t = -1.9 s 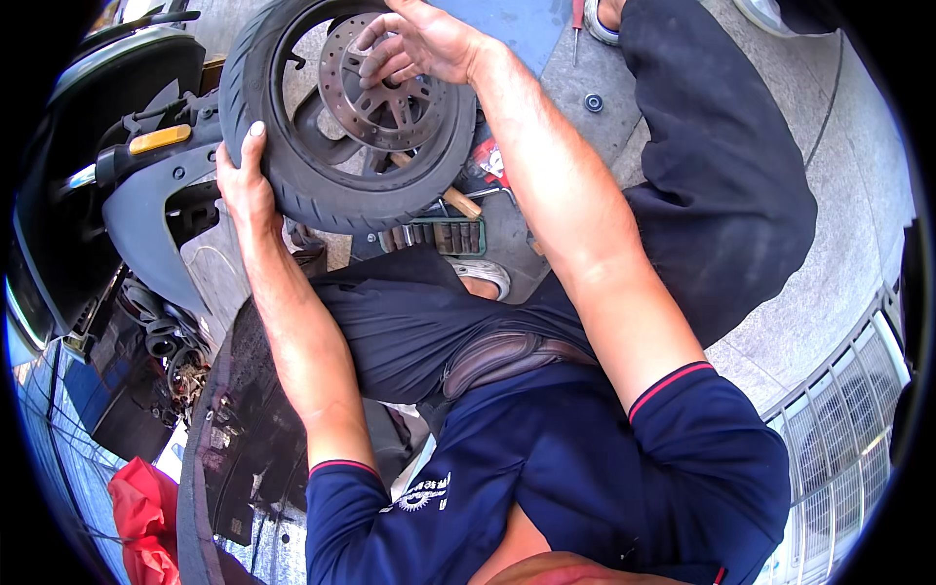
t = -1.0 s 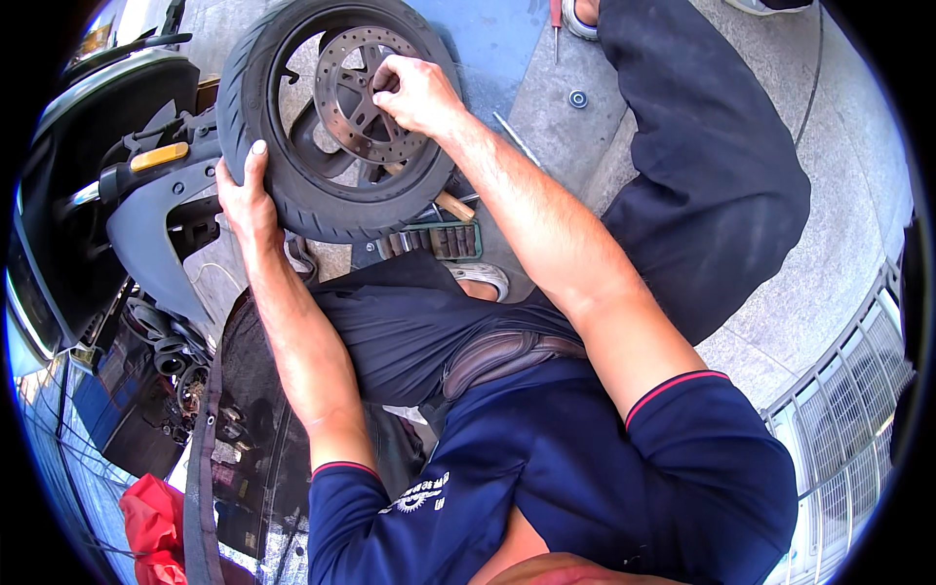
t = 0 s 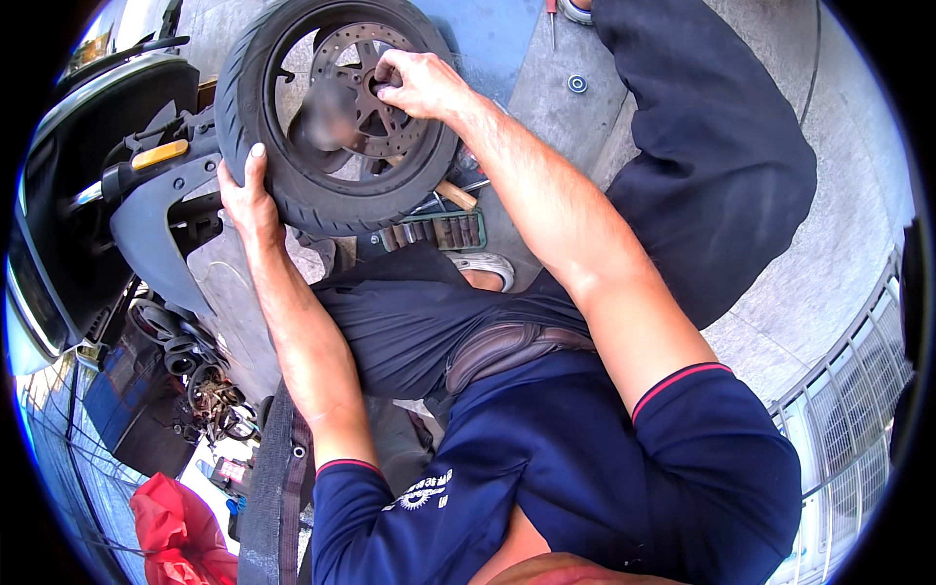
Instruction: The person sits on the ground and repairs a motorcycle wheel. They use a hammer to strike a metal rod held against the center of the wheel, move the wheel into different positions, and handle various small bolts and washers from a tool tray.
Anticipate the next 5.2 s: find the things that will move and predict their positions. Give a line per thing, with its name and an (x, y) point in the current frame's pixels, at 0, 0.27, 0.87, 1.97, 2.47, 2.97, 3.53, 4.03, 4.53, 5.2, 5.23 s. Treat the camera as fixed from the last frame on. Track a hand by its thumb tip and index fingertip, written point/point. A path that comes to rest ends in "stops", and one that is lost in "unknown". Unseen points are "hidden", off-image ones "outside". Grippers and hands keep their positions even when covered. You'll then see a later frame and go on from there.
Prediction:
motorcycle wheel with brake disc: (339, 107) (339, 111) (342, 112) (338, 111) (336, 117) (336, 116) (339, 114) (351, 106) (371, 50) (450, 61) (448, 61)
left hand: (257, 145)/(239, 146) (253, 154)/(240, 147) (248, 158)/(239, 149) (243, 174)/(235, 162) (245, 176)/(238, 165) (242, 181)/(234, 165) (243, 185)/(234, 167) (300, 148)/(250, 138) (397, 134)/(297, 94) (490, 170)/(424, 103) (485, 168)/(415, 100)
right hand: (381, 95)/(385, 81) (380, 101)/(382, 88) (396, 68)/(403, 62) (392, 14)/(343, 60) outside/(379, 20) outside/(391, 34) (416, 43)/(362, 59) (483, 38)/(422, 35) (499, 27)/(460, 12) (523, 28)/(460, 19) (522, 22)/(459, 14)

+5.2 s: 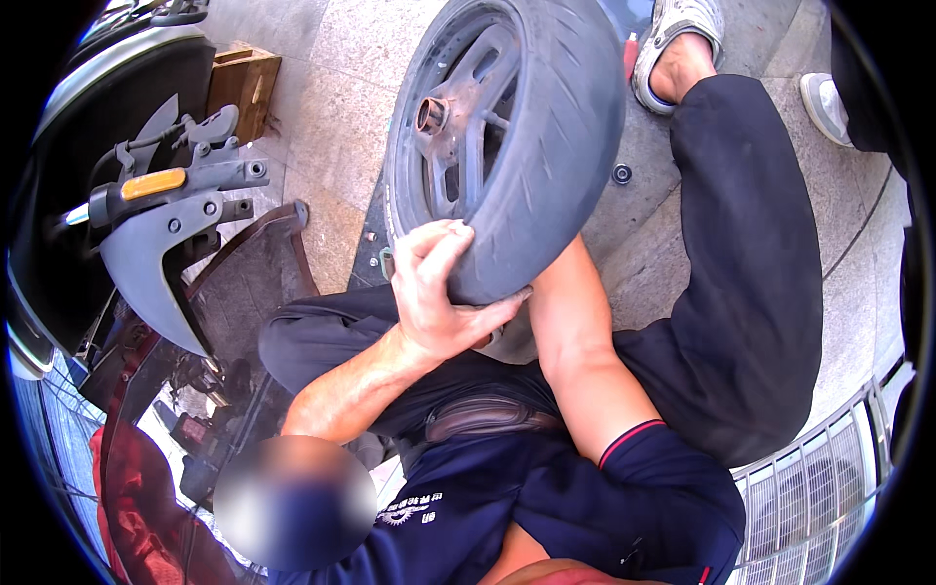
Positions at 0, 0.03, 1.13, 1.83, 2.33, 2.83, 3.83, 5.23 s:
motorcycle wheel with brake disc: (502, 139) (499, 139) (312, 161) (312, 144) (316, 139) (309, 149) (306, 146) (274, 505)
left hand: (512, 288)/(463, 227) (508, 287)/(455, 222) (282, 259)/(230, 213) (262, 250)/(219, 206) (266, 257)/(219, 205) (255, 261)/(215, 209) (259, 214)/(204, 194) (201, 473)/(181, 424)
right hand: (590, 103)/(524, 73) (591, 95)/(524, 66) (479, 35)/(377, 55) (481, 29)/(390, 48) (477, 48)/(395, 46) (433, 24)/(347, 68) (517, 86)/(520, 83) outside

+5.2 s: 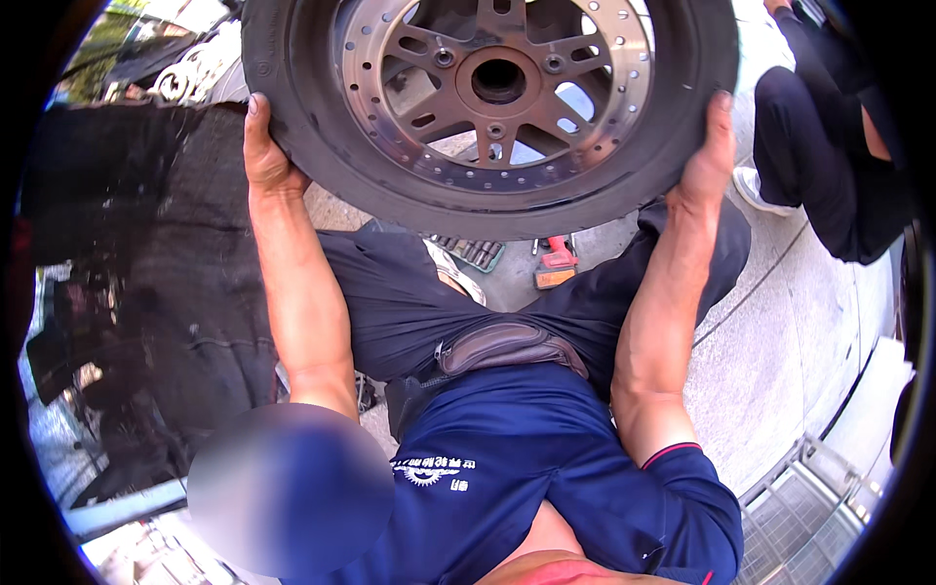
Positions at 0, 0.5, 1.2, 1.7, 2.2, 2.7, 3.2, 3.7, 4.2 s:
motorcycle wheel with brake disc: (494, 76) (305, 155) (152, 315) (168, 319) (184, 365) (178, 372) (172, 375) (165, 372) (170, 350)
left hand: (252, 103)/(290, 72) (142, 353)/(126, 268) unknown
right hand: (720, 97)/(680, 75) outside (297, 37)/(253, 63) (270, 122)/(273, 111) (298, 341)/(292, 324) (331, 320)/(307, 297) (333, 307)/(301, 296) (347, 311)/(315, 292) (303, 311)/(303, 299)

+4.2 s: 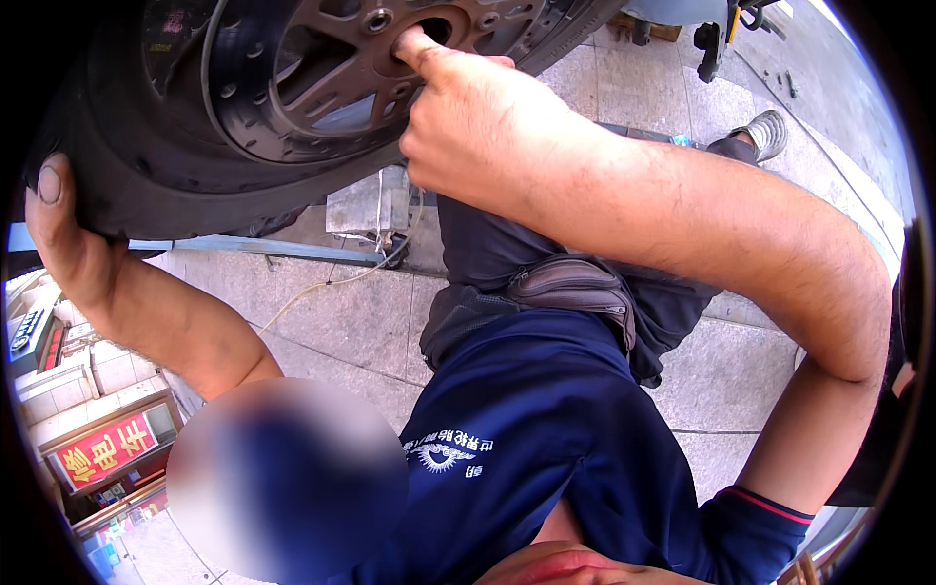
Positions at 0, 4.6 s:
motorcycle wheel with brake disc: (300, 80) outside
left hand: (51, 175)/(69, 137) (86, 90)/(98, 68)
right hand: (478, 151)/(488, 141) (494, 98)/(478, 69)

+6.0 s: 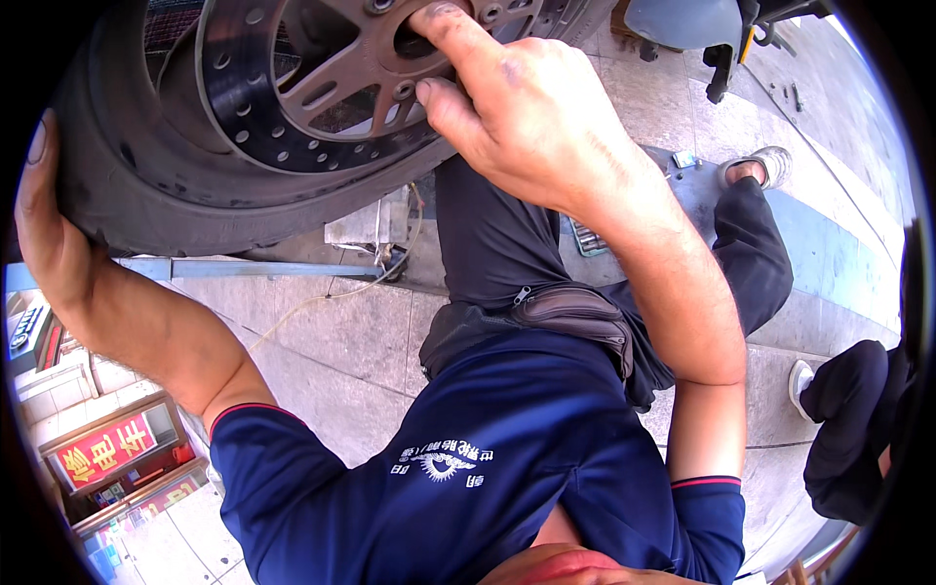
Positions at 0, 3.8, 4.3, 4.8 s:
motorcycle wheel with brake disc: (307, 88) (287, 80) (289, 52) (283, 79)
right hand: (443, 92)/(433, 37) (459, 82)/outside (515, 49)/(495, 40) (670, 199)/(676, 205)

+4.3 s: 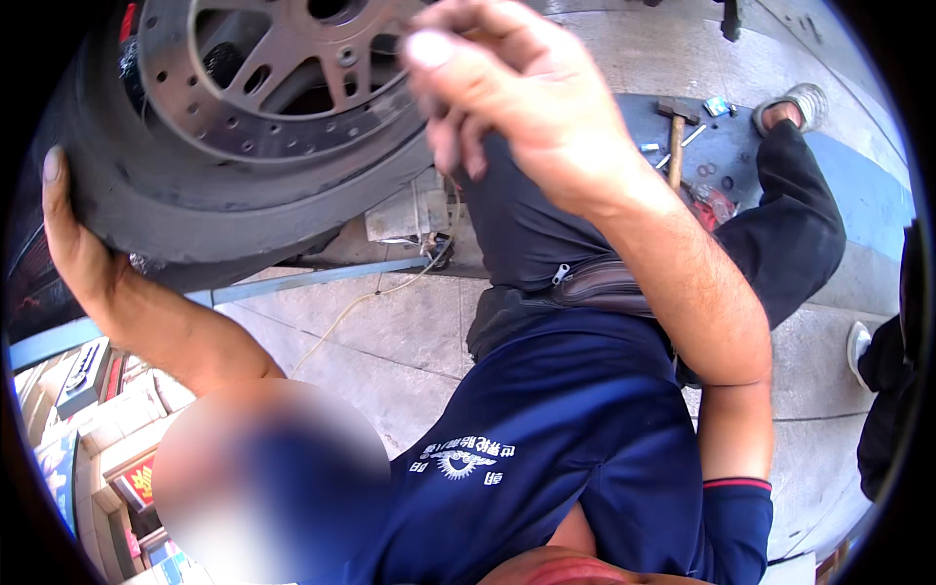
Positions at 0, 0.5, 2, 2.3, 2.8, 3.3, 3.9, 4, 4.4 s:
motorcycle wheel with brake disc: (256, 99) (270, 116) (477, 162) (471, 159) (490, 181) (500, 175) (498, 166) stops
long metal rod: (682, 145) (682, 145) (682, 145) (682, 145) (682, 145) (670, 147) (511, 52) (500, 70) (502, 96)
left hand: (55, 176)/(71, 149) (86, 197)/(91, 183) (404, 160)/(400, 172) (410, 152)/(394, 166) (432, 155)/(387, 151) (442, 111)/(416, 103) (507, 90)/(504, 66) (498, 102)/(494, 79) (504, 129)/(501, 110)
right hand: (435, 42)/(426, 34) (702, 144)/(710, 149) (549, 133)/(573, 127) (543, 141)/(550, 134) (646, 127)/(660, 119) (676, 136)/(687, 147) (504, 54)/(507, 51) (493, 70)/(495, 67) (496, 118)/(501, 107)

